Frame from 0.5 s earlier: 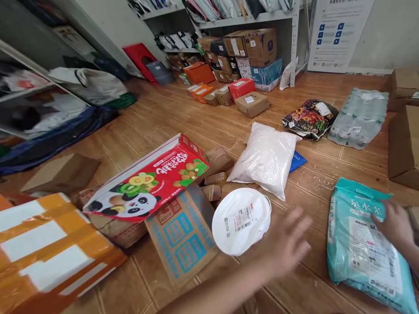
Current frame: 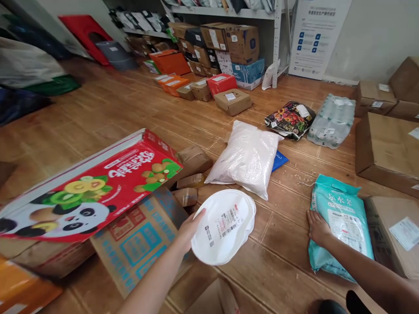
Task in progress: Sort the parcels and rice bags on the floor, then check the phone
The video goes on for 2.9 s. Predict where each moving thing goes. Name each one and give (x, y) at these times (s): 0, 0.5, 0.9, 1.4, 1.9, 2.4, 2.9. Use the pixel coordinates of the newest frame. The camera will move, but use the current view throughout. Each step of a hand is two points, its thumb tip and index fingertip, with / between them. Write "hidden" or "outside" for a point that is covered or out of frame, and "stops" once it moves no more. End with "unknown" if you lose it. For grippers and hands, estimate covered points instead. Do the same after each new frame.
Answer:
teal rice bag: (340, 227) (376, 234) stops
white lidded plastic tub: (223, 227) (270, 226) (317, 196) (336, 200) (337, 204) stops
large white plastic parcel bag: (245, 158) (245, 158) (245, 158) (245, 158) (242, 159) (219, 211) (262, 214)
left hand: (209, 211)/(209, 213) (255, 233)/(247, 235) (296, 204)/(290, 194) (307, 208)/(300, 199) (256, 183)/(256, 185) (266, 224)/(261, 226) (309, 204)/(304, 208)
right hand: (312, 234)/(307, 213) (307, 242)/(303, 223) (318, 235)/(321, 209) (346, 230)/(346, 217) (337, 267)/(326, 266) (271, 288)/(288, 225) (295, 232)/(298, 211)

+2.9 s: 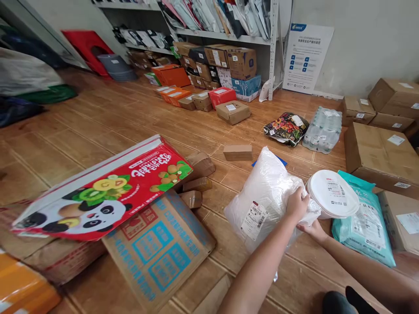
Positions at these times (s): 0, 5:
large white plastic parcel bag: (267, 206) (288, 165)
blue plastic mailer: (280, 161) (266, 198)
cardboard box with blue print: (159, 246) (163, 270)
small labelled cardboard box: (191, 199) (198, 205)
left hand: (308, 196)/(303, 199) (214, 214)/(217, 212)
right hand: (296, 223)/(297, 206) (264, 182)/(263, 186)

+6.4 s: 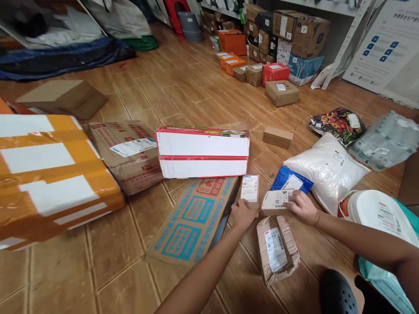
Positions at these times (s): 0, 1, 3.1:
small labelled cardboard box: (249, 191) (254, 201) (267, 224)
plain oblong cardboard box: (278, 137) (278, 137) (273, 159)
left hand: (256, 204)/(246, 202) (253, 216)/(245, 198) (263, 240)/(256, 223)
right hand: (289, 205)/(281, 205) (279, 245)/(280, 234) (290, 163)/(290, 155)

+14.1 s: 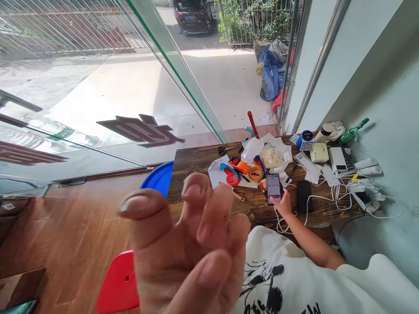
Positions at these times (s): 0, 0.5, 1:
black smartphone: (274, 188) (279, 198) (277, 199)
right hand: (271, 196)/(281, 189) (276, 210)/(284, 195) (273, 208)/(285, 193)

